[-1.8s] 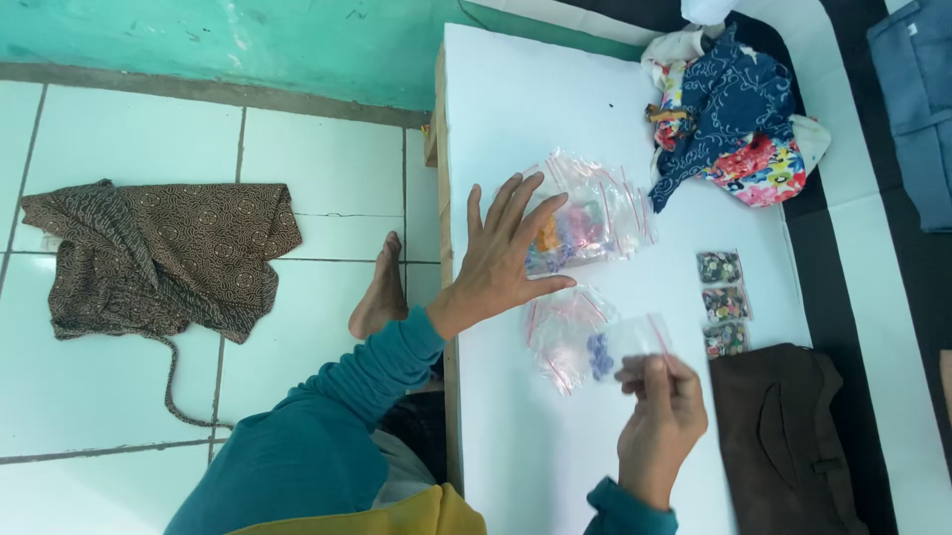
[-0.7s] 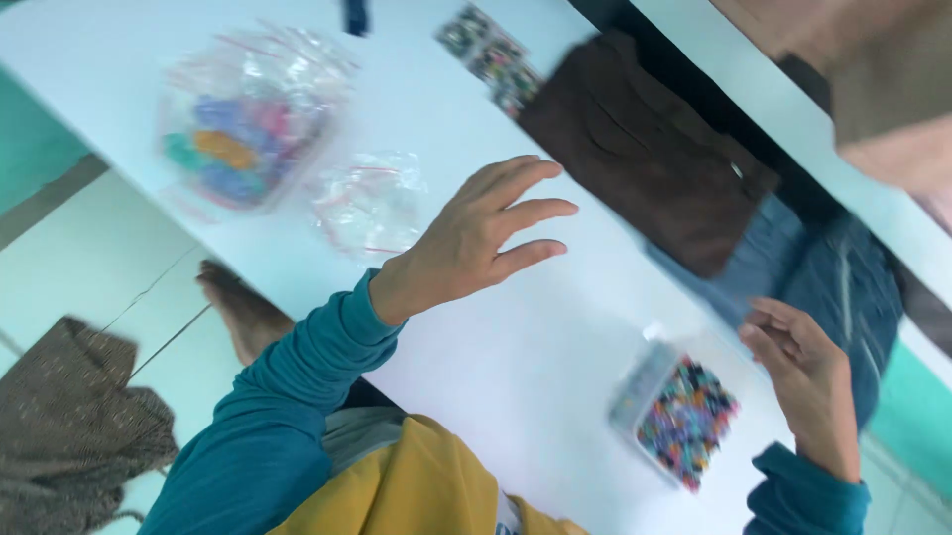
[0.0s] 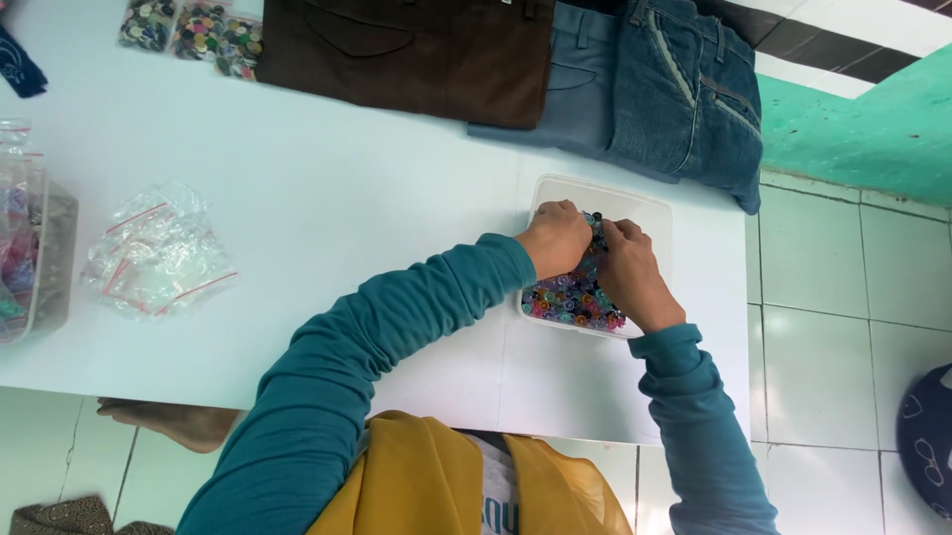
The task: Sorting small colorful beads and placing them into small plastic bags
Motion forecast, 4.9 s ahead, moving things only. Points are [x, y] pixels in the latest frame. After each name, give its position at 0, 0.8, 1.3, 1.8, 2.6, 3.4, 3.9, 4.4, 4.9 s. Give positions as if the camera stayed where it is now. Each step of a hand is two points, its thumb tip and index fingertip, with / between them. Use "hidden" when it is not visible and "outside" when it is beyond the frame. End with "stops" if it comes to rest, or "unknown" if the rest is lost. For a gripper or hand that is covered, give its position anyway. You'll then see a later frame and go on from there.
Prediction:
left hand: [577, 222]/[560, 228] [584, 255]/[576, 254] [575, 234]/[571, 241] [573, 242]/[566, 256] [568, 258]/[562, 261] [397, 234]/[391, 220] [457, 206]/[462, 189] [583, 228]/[580, 240] [585, 233]/[583, 237]
right hand: [606, 261]/[605, 225] [601, 268]/[601, 239] [629, 267]/[612, 257] [581, 271]/[574, 261] [591, 278]/[587, 268] [409, 231]/[401, 218] [489, 238]/[481, 215] [609, 245]/[599, 236] [608, 249]/[600, 235]

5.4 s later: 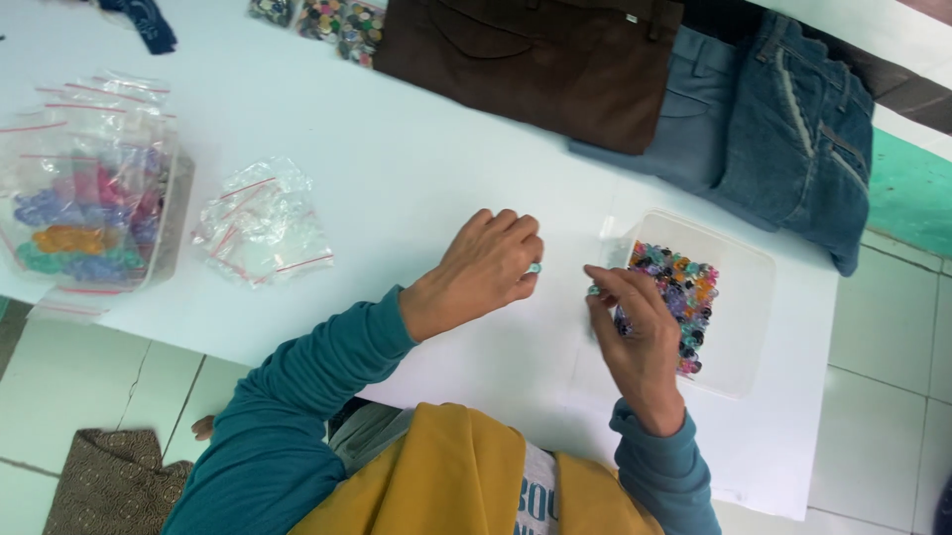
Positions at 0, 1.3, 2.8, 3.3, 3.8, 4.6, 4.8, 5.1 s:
teal bead: [534, 267] [477, 252] stops
teal bead: [593, 290] [491, 256] stops
teal bead: hidden hidden [666, 276] [472, 283] [469, 272] stops
left hand: [531, 275]/[529, 261] [621, 257]/[626, 243] [661, 279]/[664, 266] [470, 288]/[469, 278] [467, 279]/[463, 263] [633, 289]/[629, 299] [628, 285]/[622, 296] [636, 285]/[634, 289]
right hand: [591, 298]/[590, 267] [672, 271]/[674, 247] [690, 301]/[681, 285] [506, 301]/[492, 296] [490, 282]/[484, 269] [688, 305]/[683, 289] [676, 311]/[671, 300] [680, 313]/[672, 299]

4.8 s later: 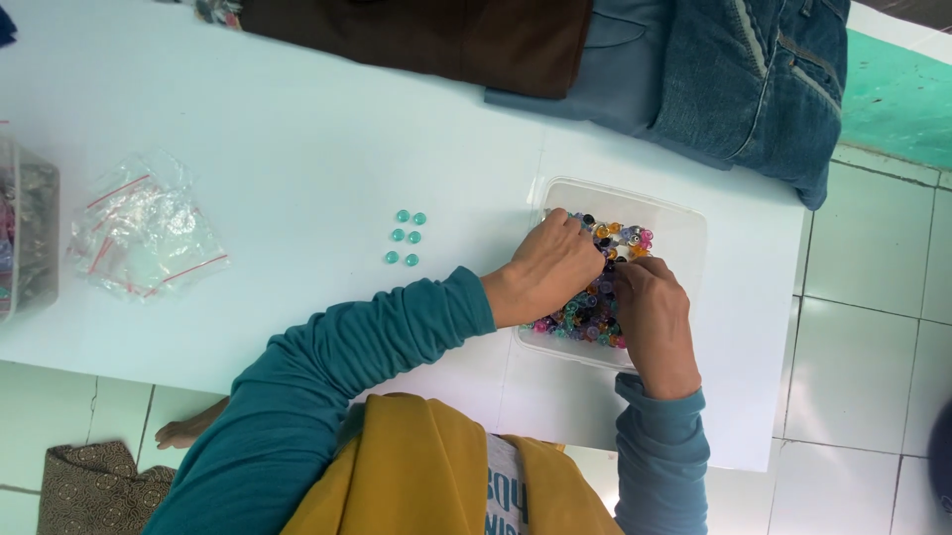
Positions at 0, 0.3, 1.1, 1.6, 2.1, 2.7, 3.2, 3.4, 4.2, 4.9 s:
teal bead: hidden hidden [382, 302] [385, 285] stops
teal bead: hidden hidden [430, 305] [420, 293] [410, 283] stops
teal bead: hidden hidden hidden hidden hidden hidden hidden hidden [534, 284] [387, 312]
teal bead: hidden hidden hidden hidden hidden hidden hidden hidden [571, 279] [394, 313]
left hand: [571, 254]/[563, 268] [579, 254]/[576, 259] [375, 310]/[368, 296] [383, 291]/[373, 271] [353, 269]/[338, 266] [320, 259]/[319, 266] [512, 285]/[500, 270] [556, 279]/[550, 278] [510, 288]/[505, 274] [373, 319]/[370, 307]
right hand: [623, 279]/[618, 267] [627, 280]/[618, 265] [409, 313]/[412, 302] [389, 291]/[389, 281] [471, 262]/[472, 255] [444, 325]/[445, 311] [599, 312]/[604, 309] [604, 276]/[604, 263] [576, 285]/[576, 269] [395, 315]/[390, 304]

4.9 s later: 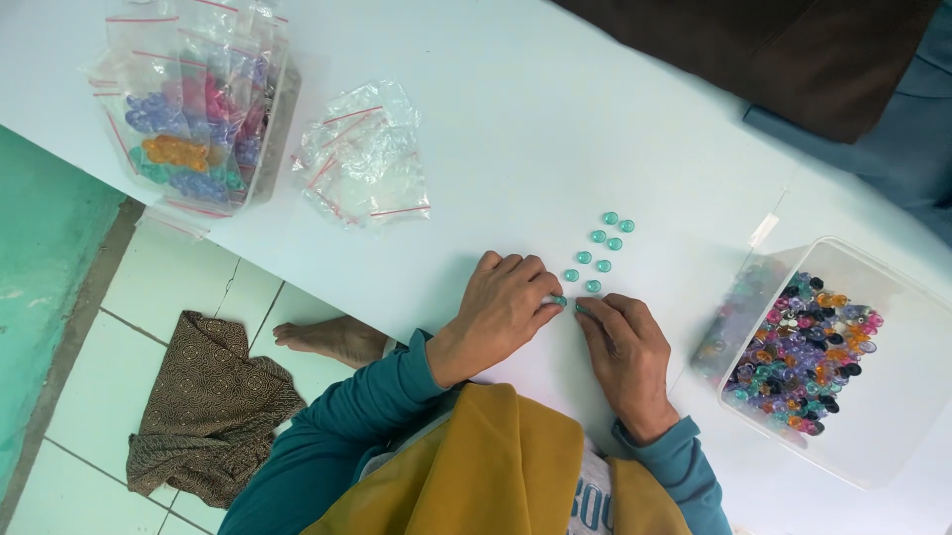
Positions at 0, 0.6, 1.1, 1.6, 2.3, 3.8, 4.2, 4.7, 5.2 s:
small clear zip bag: hidden hidden [381, 183] [416, 203] [645, 177] [636, 201] [626, 209] [609, 187] [613, 198]
teal bead: [610, 218] [610, 218] [610, 218] [610, 218] [610, 218] [610, 218] [610, 218] [631, 214] [660, 209]
teal bead: [626, 226] [626, 226] [626, 226] [626, 226] [626, 226] [626, 226] [626, 226] [645, 221] [669, 215]
teal bead: [558, 300] [579, 289] stops
left hand: [556, 306]/[555, 293] [524, 261]/[522, 252] [368, 211]/[353, 189] [396, 217]/[363, 169] [652, 182]/[635, 181] [647, 246]/[669, 162] [630, 254]/[660, 186] [620, 228]/[640, 160] [623, 243]/[646, 175]
right hand: [584, 311]/[585, 299] [572, 287]/[566, 269] [425, 200]/[407, 160] [454, 200]/[448, 195] [688, 223]/[707, 199] [642, 228]/[655, 223] [635, 238]/[640, 227] [630, 217]/[642, 204] [658, 214]/[671, 194]

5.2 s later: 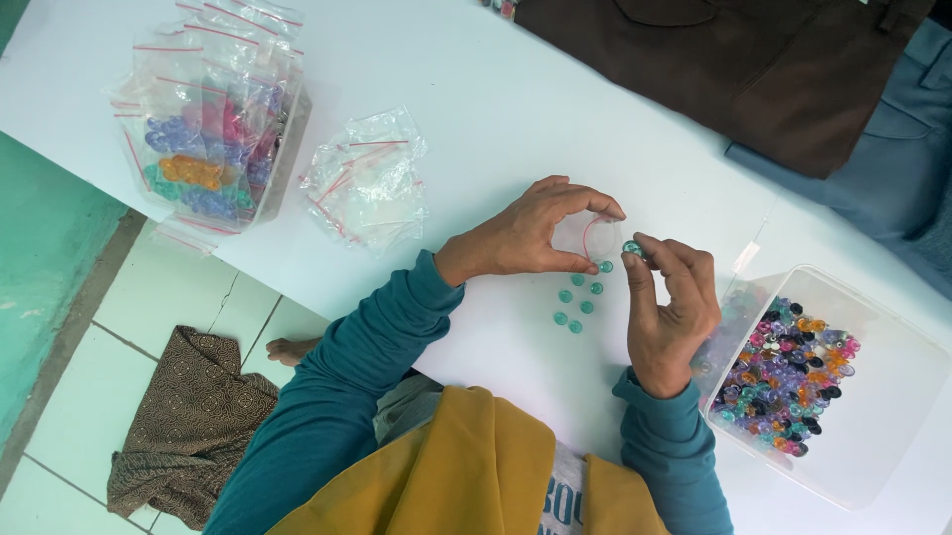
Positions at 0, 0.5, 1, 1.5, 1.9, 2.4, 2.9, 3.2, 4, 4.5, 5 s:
teal bead: [605, 266] [622, 262] [642, 256] [633, 262] hidden hidden hidden hidden hidden hidden hidden
teal bead: [577, 278] [577, 278] [577, 278] [577, 278] [577, 278] [577, 278] [605, 254] hidden hidden hidden hidden
teal bead: [597, 288] [597, 288] [597, 288] [597, 288] [597, 288] [611, 279] [629, 268] hidden hidden hidden hidden
teal bead: [565, 296] [565, 296] [565, 296] [565, 296] [565, 296] [565, 296] [565, 296] [565, 296] [585, 288] [596, 250] hidden
teal bead: [586, 306] [586, 306] [586, 306] [586, 306] [586, 306] [586, 306] [586, 306] [586, 306] [606, 286] [621, 270] hidden
left hand: [598, 277]/[619, 215] [598, 275]/[620, 213] [597, 279]/[618, 217] [601, 288]/[624, 229] [594, 275]/[615, 217] [595, 275]/[617, 217] [593, 286]/[617, 230] [596, 289]/[619, 235] [586, 277]/[610, 219] [589, 287]/[614, 233] [587, 271]/[610, 211]
right hand: [630, 252]/[640, 234] [606, 269]/[618, 251] [631, 253]/[642, 238] [622, 260]/[634, 240] [624, 261]/[629, 249] [587, 284]/[590, 270] [618, 262]/[623, 245] [612, 263]/[616, 248] [583, 295]/[584, 280] [611, 267]/[618, 250] [602, 278]/[611, 259]

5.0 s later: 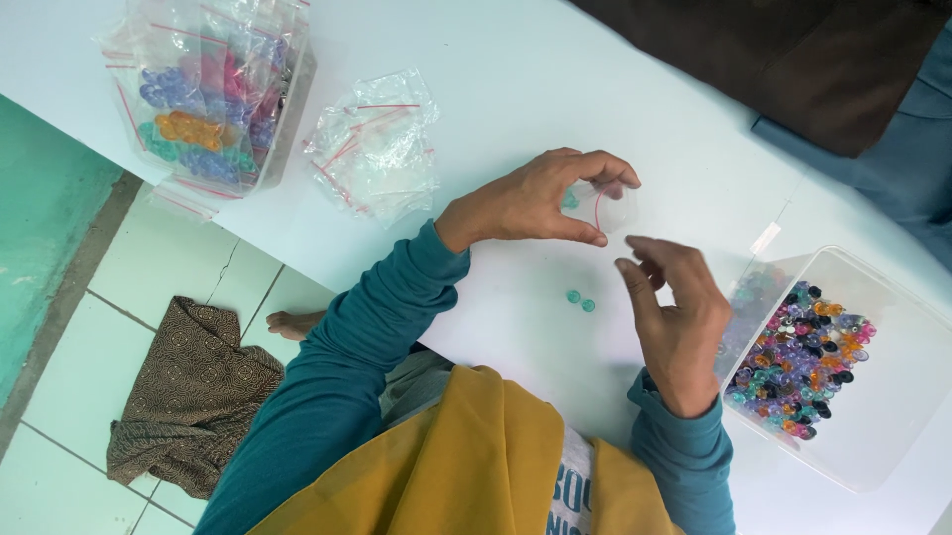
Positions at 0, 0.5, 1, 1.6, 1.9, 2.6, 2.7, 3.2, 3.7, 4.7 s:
small clear zip bag: [598, 207] [601, 210] [612, 251] [621, 250] [613, 227] [668, 234] [665, 234] [684, 217] [685, 224] [682, 204]
teal bead: [574, 296] [573, 304] [640, 268] hidden hidden hidden hidden hidden hidden hidden
teal bead: [588, 305] [585, 309] [651, 274] hidden hidden hidden hidden hidden hidden hidden
left hand: [607, 251]/[634, 189] [605, 257]/[635, 190] [616, 292]/[651, 232] [623, 285]/[662, 232] [624, 217]/[647, 198] [629, 264]/[660, 202] [632, 267]/[660, 209] [641, 254]/[650, 234] [642, 256]/[638, 249] [652, 229]/[651, 226]
right hand: [622, 259]/[633, 239] [572, 309]/[574, 295] [643, 276]/[652, 256] [667, 254]/[676, 235] [669, 237]/[691, 211] [656, 233]/[666, 227] [656, 232]/[669, 226] [666, 235]/[667, 243] [659, 236]/[658, 249] [674, 236]/[669, 249]

